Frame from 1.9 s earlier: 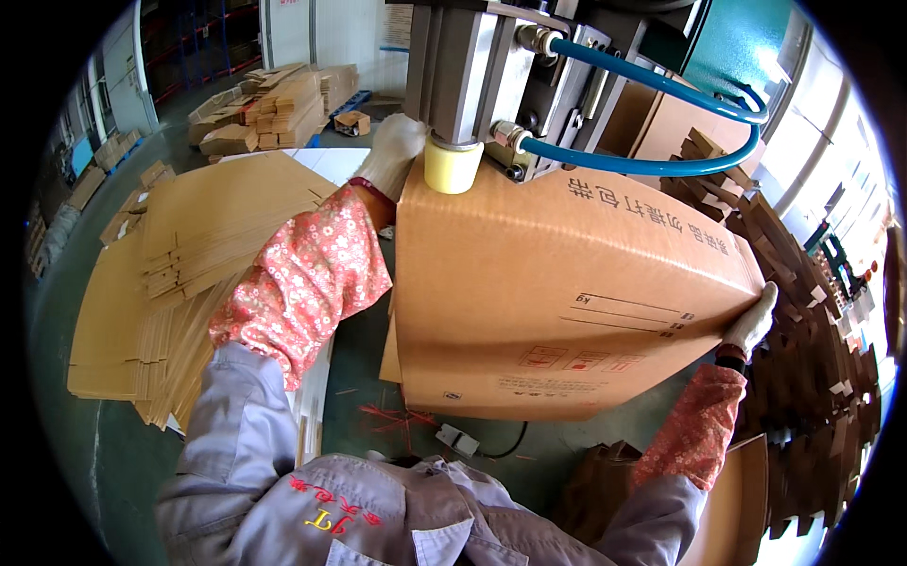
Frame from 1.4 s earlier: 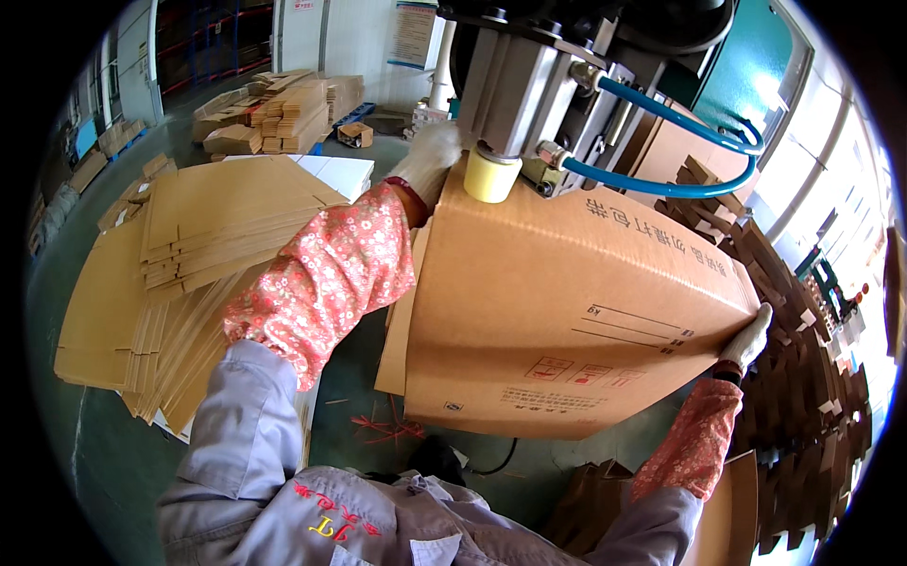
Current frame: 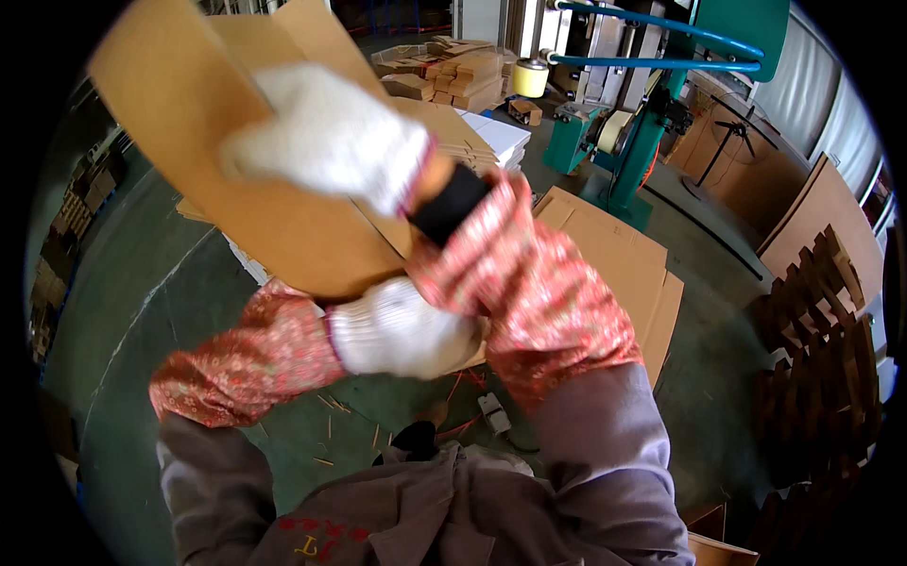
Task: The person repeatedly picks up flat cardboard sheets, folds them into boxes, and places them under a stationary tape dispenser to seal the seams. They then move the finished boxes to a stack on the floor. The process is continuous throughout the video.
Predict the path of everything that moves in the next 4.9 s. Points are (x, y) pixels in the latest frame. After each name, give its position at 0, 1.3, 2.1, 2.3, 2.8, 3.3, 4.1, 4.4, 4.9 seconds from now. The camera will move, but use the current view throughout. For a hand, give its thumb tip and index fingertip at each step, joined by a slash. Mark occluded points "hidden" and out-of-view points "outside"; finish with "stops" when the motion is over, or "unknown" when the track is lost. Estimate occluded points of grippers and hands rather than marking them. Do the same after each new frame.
brown cardboard tray box: (262, 177) (501, 285) (544, 282) (534, 273) (480, 193) (489, 147) (543, 237) (615, 274) (628, 289)
left hand: (459, 332)/(468, 308) (460, 203)/(497, 209) (550, 166)/(562, 160) (496, 128)/(499, 133) (351, 89)/(367, 96) (376, 38)/(391, 37) (434, 80)/(452, 79) (526, 85)/(541, 85) (539, 99)/(551, 94)
right hand: (239, 156)/(237, 147) (572, 343)/(582, 353) (598, 352)/(608, 354) (608, 335)/(613, 330) (619, 176)/(625, 157) (657, 137)/(658, 124) (788, 355)/(770, 332) (833, 379)/(819, 360) (832, 376)/(821, 364)

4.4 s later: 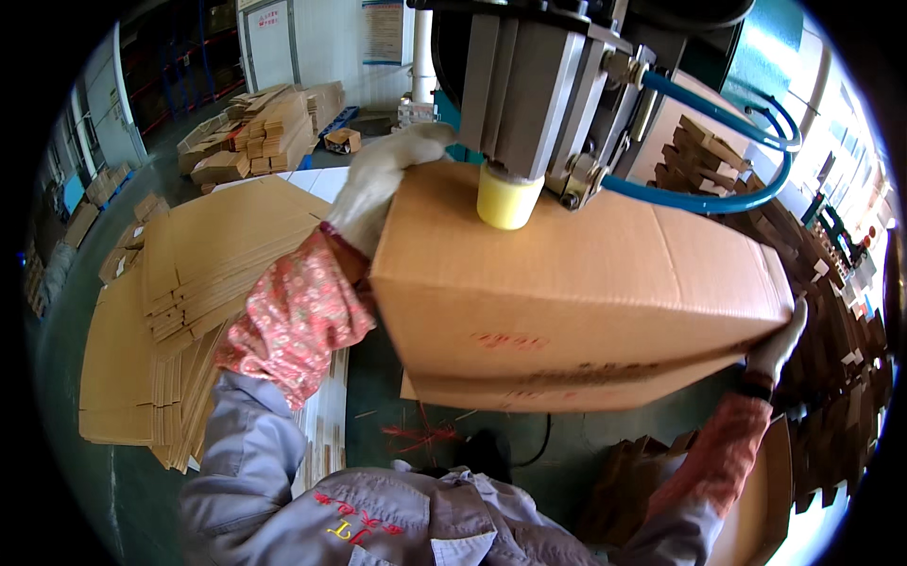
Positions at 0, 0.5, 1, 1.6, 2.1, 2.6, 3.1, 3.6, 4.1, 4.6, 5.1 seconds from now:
brown cardboard tray box: (567, 304) (582, 310) (584, 337) (785, 463) (761, 467) stops
brown cardboard tray box: (407, 386) (407, 386) (407, 386) (407, 386) (407, 386) (552, 330) (551, 343) (555, 400) (531, 407) (526, 383) (456, 349)
left hand: (436, 157)/(451, 147) (445, 166)/(454, 150) (459, 314)/(466, 282) (761, 402)/(774, 388) (670, 352)/(670, 342) (409, 381)/(399, 387) (330, 327)/(338, 302) (421, 394)/(405, 384) (395, 469)/(408, 398) (405, 364)/(401, 342) (247, 328)/(250, 348)
right hand: (804, 303)/(781, 288) (798, 295)/(780, 284) (792, 268)/(786, 254) outside outside (621, 389)/(628, 391) (710, 367)/(705, 357) (655, 398)/(660, 390) (618, 457)/(627, 448) (659, 429)/(658, 406) (677, 269)/(674, 237)

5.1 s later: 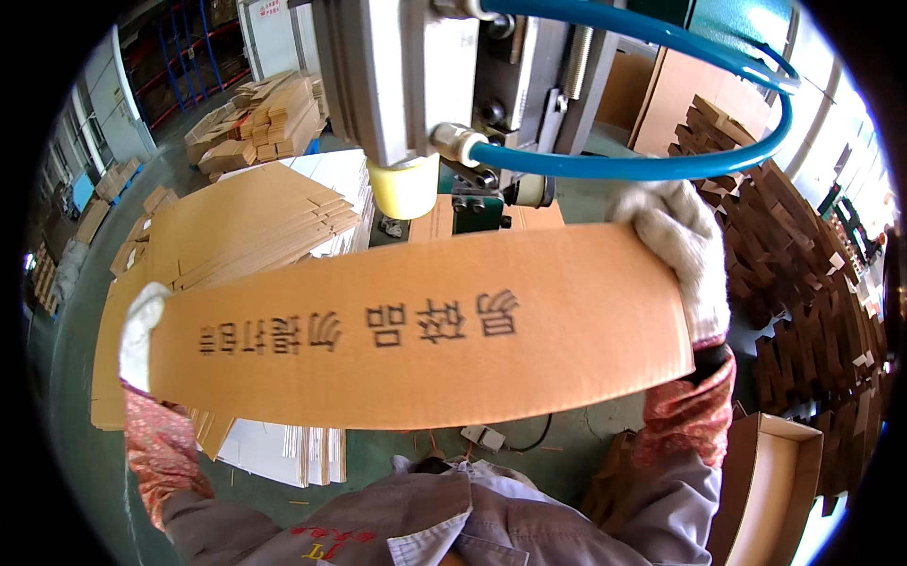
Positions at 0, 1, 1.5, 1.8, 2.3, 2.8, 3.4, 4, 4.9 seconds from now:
brown cardboard tray box: (418, 328) (361, 263) (508, 283) (586, 293) (567, 294) (549, 299) outside (294, 359) (427, 343)
left hand: (160, 294)/(167, 313) (188, 164)/(191, 170) (269, 198)/(298, 164) (421, 142)/(438, 146) (414, 189)/(428, 174) (392, 339)/(399, 316) outside (300, 536)/(243, 514) (349, 234)/(331, 217)
right hand: (644, 222)/(638, 176) (586, 172)/(613, 145) (791, 332)/(766, 304) (813, 299)/(797, 288) (794, 272)/(778, 269) (769, 240)/(758, 228) (476, 500)/(399, 453) (447, 437)/(438, 409) (540, 395)/(554, 398)

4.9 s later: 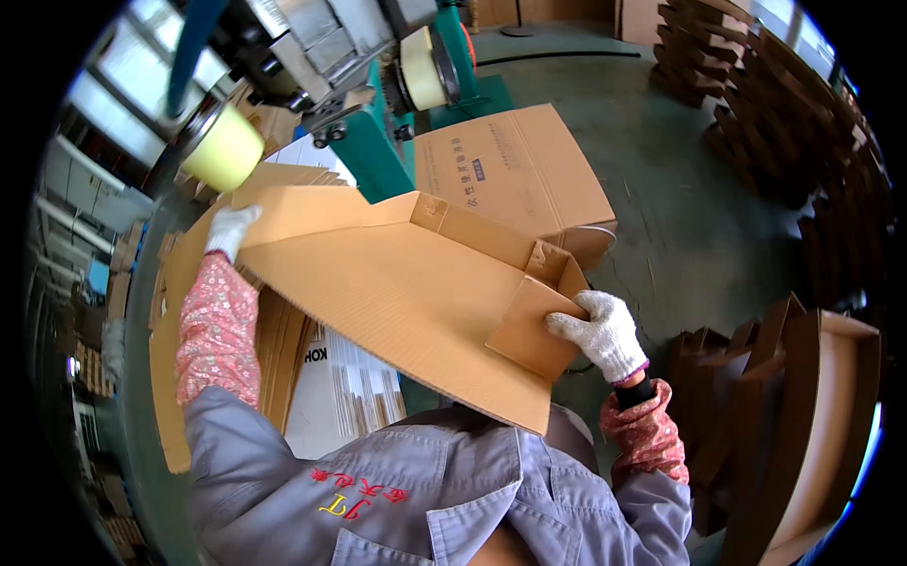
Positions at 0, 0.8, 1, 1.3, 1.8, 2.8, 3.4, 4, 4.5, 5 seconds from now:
brown cardboard tray box: (418, 290) (452, 274) (458, 278) (435, 277) (287, 347) (290, 264) (453, 284) (584, 270) (572, 248) (565, 259)
left hand: (301, 207)/(281, 198) (327, 304)/(357, 291) (374, 260)/(380, 241) (315, 210)/(306, 198) (120, 344)/(131, 334) (104, 229)/(118, 207) (172, 267)/(196, 202) (295, 146)/(303, 129) (271, 119)/(271, 98) (277, 121)/(289, 89)
right hand: (550, 323)/(570, 322) (544, 290)/(557, 299) (529, 337)/(552, 315) (556, 319)/(562, 301) (542, 110)/(520, 101) outside (888, 220)/(858, 187) (876, 210)/(854, 187) (856, 162)/(832, 148) (870, 173)/(846, 160)

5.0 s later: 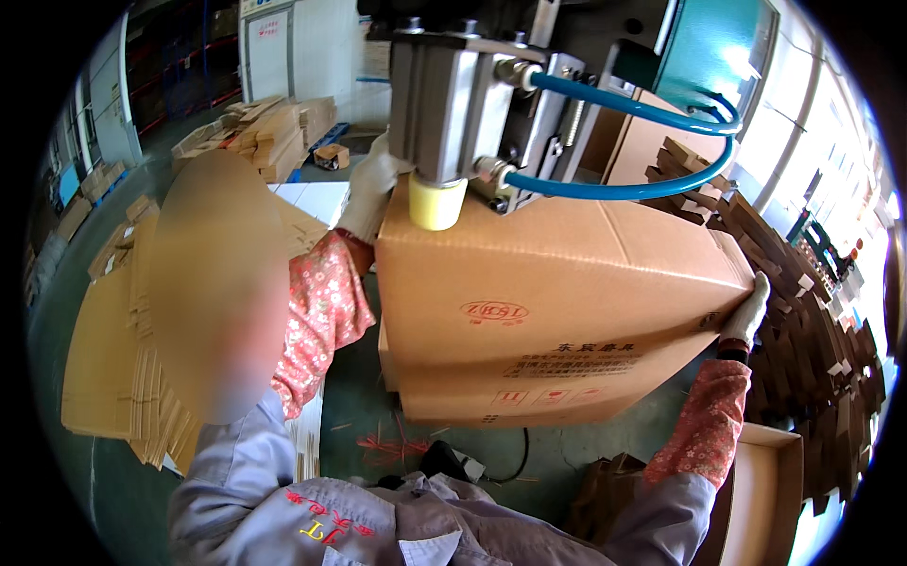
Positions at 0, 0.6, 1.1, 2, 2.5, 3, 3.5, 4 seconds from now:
brown cardboard tray box: (546, 311) (598, 381) (694, 392) (712, 422) (547, 448) (338, 299) (316, 272) (320, 267)
left hand: (421, 157)/(424, 142) (439, 417)/(463, 425) (547, 491)/(544, 455) (495, 367)/(517, 365) (273, 349)/(318, 366) (128, 275)/(135, 278) (166, 193)/(163, 204) (174, 185)/(181, 193)
right hand: (763, 273)/(746, 271) (741, 302)/(729, 287) (825, 429)/(818, 416) (798, 476)/(814, 461) (733, 353)/(710, 393) (497, 231)/(492, 229) (497, 299)/(488, 283) (479, 281)/(476, 264)

